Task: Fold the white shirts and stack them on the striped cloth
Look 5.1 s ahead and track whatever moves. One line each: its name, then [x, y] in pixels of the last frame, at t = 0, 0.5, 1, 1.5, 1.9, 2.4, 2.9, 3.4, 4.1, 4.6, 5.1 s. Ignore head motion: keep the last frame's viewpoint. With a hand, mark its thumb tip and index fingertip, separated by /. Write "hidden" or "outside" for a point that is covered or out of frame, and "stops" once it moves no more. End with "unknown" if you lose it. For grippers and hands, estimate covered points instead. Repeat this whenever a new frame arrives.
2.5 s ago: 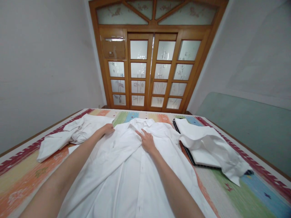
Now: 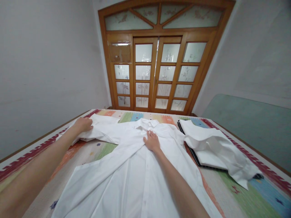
white long-sleeved collared shirt: [143, 163] [144, 161] [145, 161] [145, 159] [145, 160] [146, 158] [146, 157] [146, 156] [146, 158] [147, 157] [146, 161]
left hand: [92, 126]/[89, 127] [141, 133]/[144, 127] [147, 130]/[148, 125] [146, 126]/[144, 123] [142, 125]/[141, 126] [139, 123]/[140, 125] [140, 121]/[141, 121] [140, 119]/[142, 118] [127, 125]/[126, 125] [126, 122]/[126, 123] [118, 142]/[118, 144]
right hand: [144, 138]/[148, 132] [145, 137]/[147, 132] [145, 137]/[148, 132] [146, 137]/[148, 132] [148, 137]/[147, 133] [148, 137]/[147, 134] [148, 137]/[147, 134] [148, 137]/[146, 133] [148, 137]/[147, 133] [148, 137]/[147, 133] [151, 138]/[147, 133]

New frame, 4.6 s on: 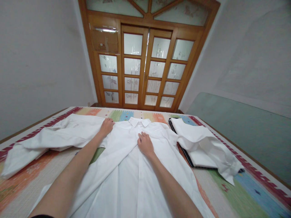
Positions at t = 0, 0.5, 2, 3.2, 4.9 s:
white long-sleeved collared shirt: [139, 161] [138, 167] [140, 192] [141, 183] [143, 190]
left hand: [114, 123]/[114, 124] [103, 150]/[103, 151] [117, 192]/[113, 198] [94, 145]/[96, 146] [107, 159]/[101, 160]
right hand: [140, 139]/[138, 135] [143, 140]/[138, 135] [145, 198]/[140, 184] outside outside

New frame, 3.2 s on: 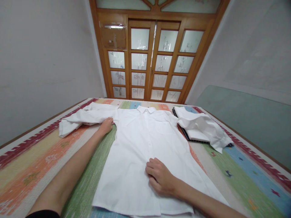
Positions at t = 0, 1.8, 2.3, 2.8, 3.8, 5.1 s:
left hand: [112, 123]/[114, 125] [123, 130]/[119, 131] unknown
right hand: [152, 180]/[150, 180] [157, 182]/[155, 182] [156, 181]/[155, 182] [157, 182]/[155, 183] [157, 196]/[149, 191] [158, 192]/[154, 199]

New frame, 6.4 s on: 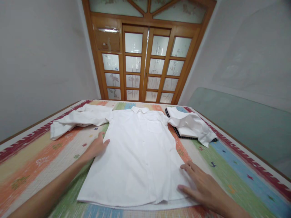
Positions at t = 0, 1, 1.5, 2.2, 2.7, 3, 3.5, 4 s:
left hand: [108, 139]/[104, 134] [102, 145]/[99, 142] [100, 145]/[98, 142] [97, 147]/[96, 146] [114, 155]/[112, 155] [143, 189]/[134, 187] [143, 190]/[137, 188] [118, 170]/[120, 159]
right hand: [181, 185]/[180, 172] [194, 190]/[184, 188] [209, 196]/[200, 196] [215, 197]/[207, 193] unknown

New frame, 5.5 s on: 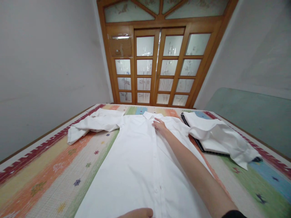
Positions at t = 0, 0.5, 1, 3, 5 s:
right hand: [152, 125]/[153, 118] [153, 125]/[150, 122] [151, 125]/[152, 121] [207, 130]/[204, 128] [187, 127]/[193, 128]

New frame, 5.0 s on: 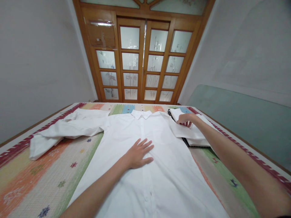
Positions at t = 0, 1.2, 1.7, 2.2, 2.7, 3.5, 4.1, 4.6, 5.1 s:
left hand: [152, 160]/[155, 147] [153, 160]/[155, 147] [153, 161]/[155, 147] [153, 161]/[155, 146] [152, 161]/[155, 146] [150, 152]/[146, 138] [150, 153]/[145, 138] [149, 150]/[145, 138] [147, 147]/[145, 138]
right hand: [174, 124]/[179, 125] [192, 111]/[189, 110] [180, 113]/[180, 113] [177, 114]/[176, 114] [179, 113]/[179, 112] [151, 120]/[151, 116] [149, 119]/[150, 116] [150, 115]/[147, 114] [144, 117]/[141, 115]

